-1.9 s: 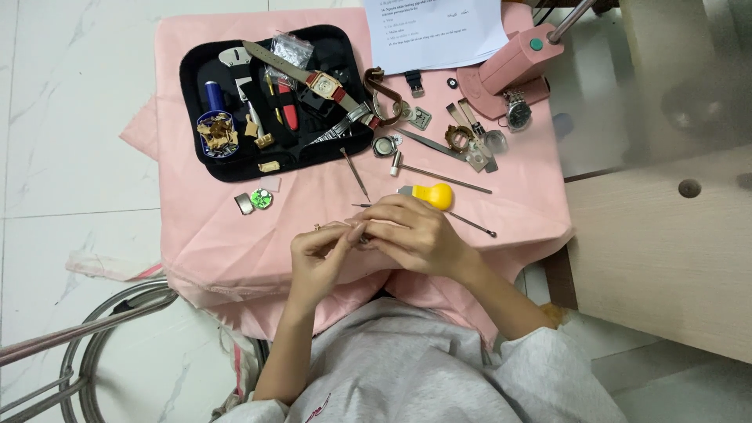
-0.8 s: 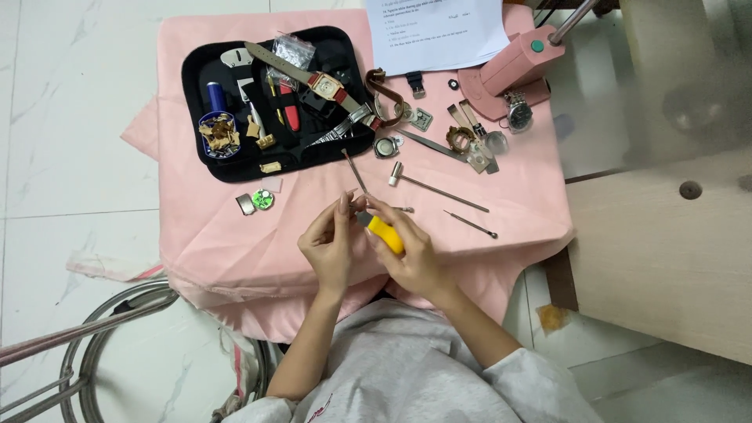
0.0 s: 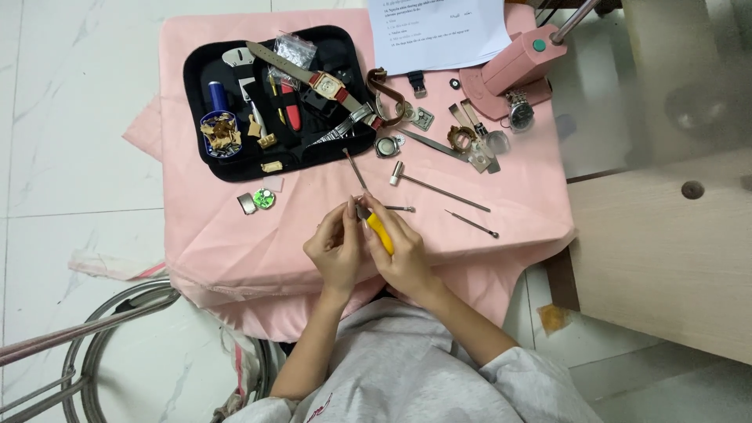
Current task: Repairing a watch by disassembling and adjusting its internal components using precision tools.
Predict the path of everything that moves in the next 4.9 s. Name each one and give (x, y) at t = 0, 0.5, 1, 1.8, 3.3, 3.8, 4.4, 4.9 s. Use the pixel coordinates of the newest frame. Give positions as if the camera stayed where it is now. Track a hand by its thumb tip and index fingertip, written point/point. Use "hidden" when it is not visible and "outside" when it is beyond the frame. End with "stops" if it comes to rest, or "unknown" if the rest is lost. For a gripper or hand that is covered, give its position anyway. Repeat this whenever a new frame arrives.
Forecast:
left hand: (350, 207)/(356, 203) (349, 209)/(357, 208) (348, 203)/(356, 209) (355, 210)/(354, 219) (354, 210)/(353, 220) (355, 211)/(353, 223) (356, 206)/(356, 218) (345, 199)/(352, 225)
right hand: (366, 226)/(364, 194) (368, 226)/(358, 198) (364, 228)/(360, 200) (376, 232)/(362, 203) (368, 230)/(358, 205) (364, 233)/(357, 215) (366, 229)/(358, 212) (370, 233)/(364, 199)

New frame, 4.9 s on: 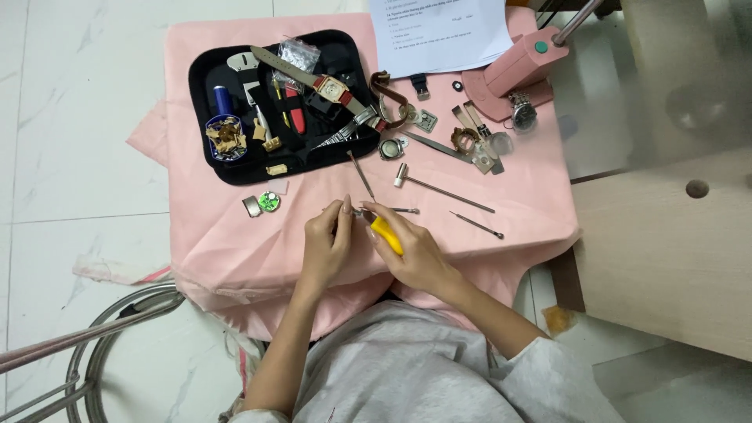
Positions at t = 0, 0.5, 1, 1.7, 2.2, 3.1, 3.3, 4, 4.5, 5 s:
yellow-handled case opener knife: (384, 231) (378, 236) (378, 235) (393, 221) (404, 217) (390, 215) (391, 212) (357, 225) hidden hidden
small silver watch case: (357, 213) (355, 215) (363, 211) (372, 208) (370, 203) (370, 207) (361, 222) hidden hidden hidden
left hand: (347, 202)/(354, 228) (350, 203)/(357, 226) (353, 209)/(356, 227) (366, 214)/(357, 217) (364, 208)/(357, 212) (359, 213)/(357, 211) (350, 232)/(340, 232) (346, 250)/(351, 219) stops
right hand: (373, 236)/(365, 202) (371, 235)/(357, 205) (368, 232)/(357, 208) (383, 209)/(388, 220) (383, 213)/(389, 192) (386, 215)/(378, 205) (379, 225)/(368, 216) (356, 232)/(358, 223) (364, 221)/(355, 224) (360, 224)/(365, 222)

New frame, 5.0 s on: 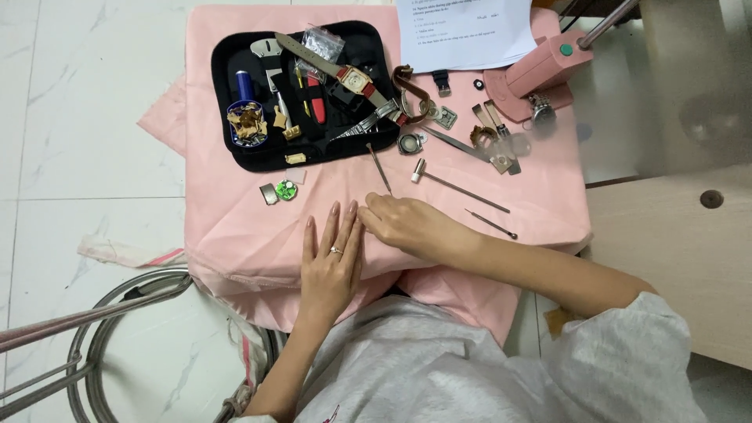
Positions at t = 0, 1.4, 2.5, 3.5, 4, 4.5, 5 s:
yellow-handled case opener knife: hidden hidden hidden hidden (398, 237) (401, 238) (383, 233)
left hand: (360, 244)/(363, 215) (363, 240)/(358, 210) (371, 235)/(359, 210) (377, 242)/(362, 217) (352, 250)/(363, 229) (356, 225)/(362, 236) (357, 223)/(364, 239)
right hand: (373, 218)/(378, 216) (373, 216)/(378, 209) (385, 219)/(388, 211) (378, 231)/(384, 220) (381, 236)/(379, 230) (389, 238)/(385, 228) (382, 236)/(377, 227)

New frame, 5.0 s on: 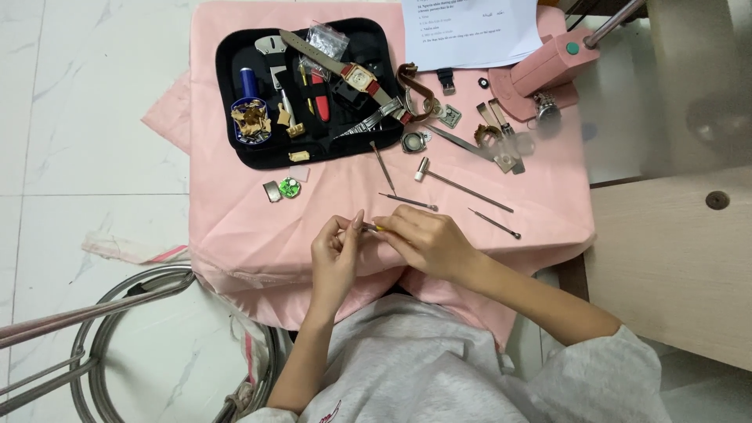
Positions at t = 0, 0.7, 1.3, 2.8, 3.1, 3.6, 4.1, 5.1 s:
yellow-handled case opener knife: (382, 229) (413, 238) (397, 230) (410, 212) (406, 213) (406, 208) (406, 203) hidden
small silver watch case: (365, 227) (384, 232) (384, 227) stops
left hand: (356, 219)/(363, 235) (374, 220)/(380, 224) (376, 219)/(385, 227) (382, 228)/(380, 203) (383, 229)/(385, 205) stops
right hand: (381, 232)/(375, 223) (394, 237)/(392, 227) (393, 231)/(395, 223) (400, 217)/(393, 206) (395, 216)/(394, 210) (392, 211)/(395, 208) (393, 205)/(396, 203) (387, 213)/(392, 212)

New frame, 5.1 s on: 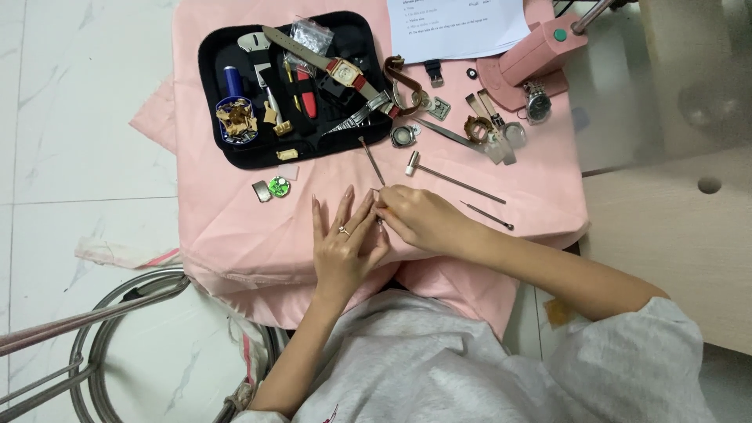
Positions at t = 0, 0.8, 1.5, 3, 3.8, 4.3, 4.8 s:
yellow-handled case opener knife: hidden hidden (389, 203) hidden hidden hidden (418, 225)
left hand: (379, 227)/(380, 204) (385, 228)/(381, 209) (373, 234)/(371, 201) (378, 233)/(375, 211) (373, 235)/(374, 209) (355, 220)/(354, 216) (377, 217)/(372, 214)
right hand: (382, 212)/(387, 211) (382, 215)/(384, 208) (391, 213)/(392, 207) (383, 222)/(384, 216) (379, 222)/(384, 217) (392, 230)/(390, 224) (393, 232)/(394, 226)

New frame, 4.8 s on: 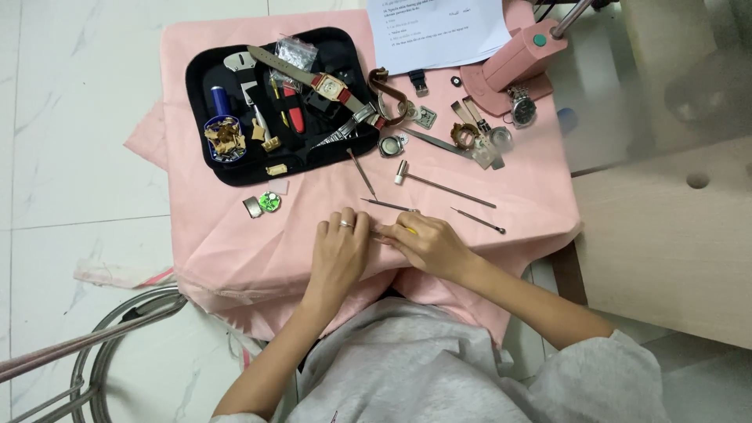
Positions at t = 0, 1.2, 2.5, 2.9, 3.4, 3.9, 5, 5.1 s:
yellow-handled case opener knife: (409, 230) (400, 220) hidden (404, 221) (393, 216) (389, 218) (396, 227) (397, 227)
left hand: (368, 224)/(363, 222) (366, 234)/(363, 226) (378, 246)/(364, 227) (367, 249)/(357, 228) (370, 245)/(360, 230) (365, 230)/(358, 231) (361, 238)/(360, 228) (358, 233)/(354, 210)

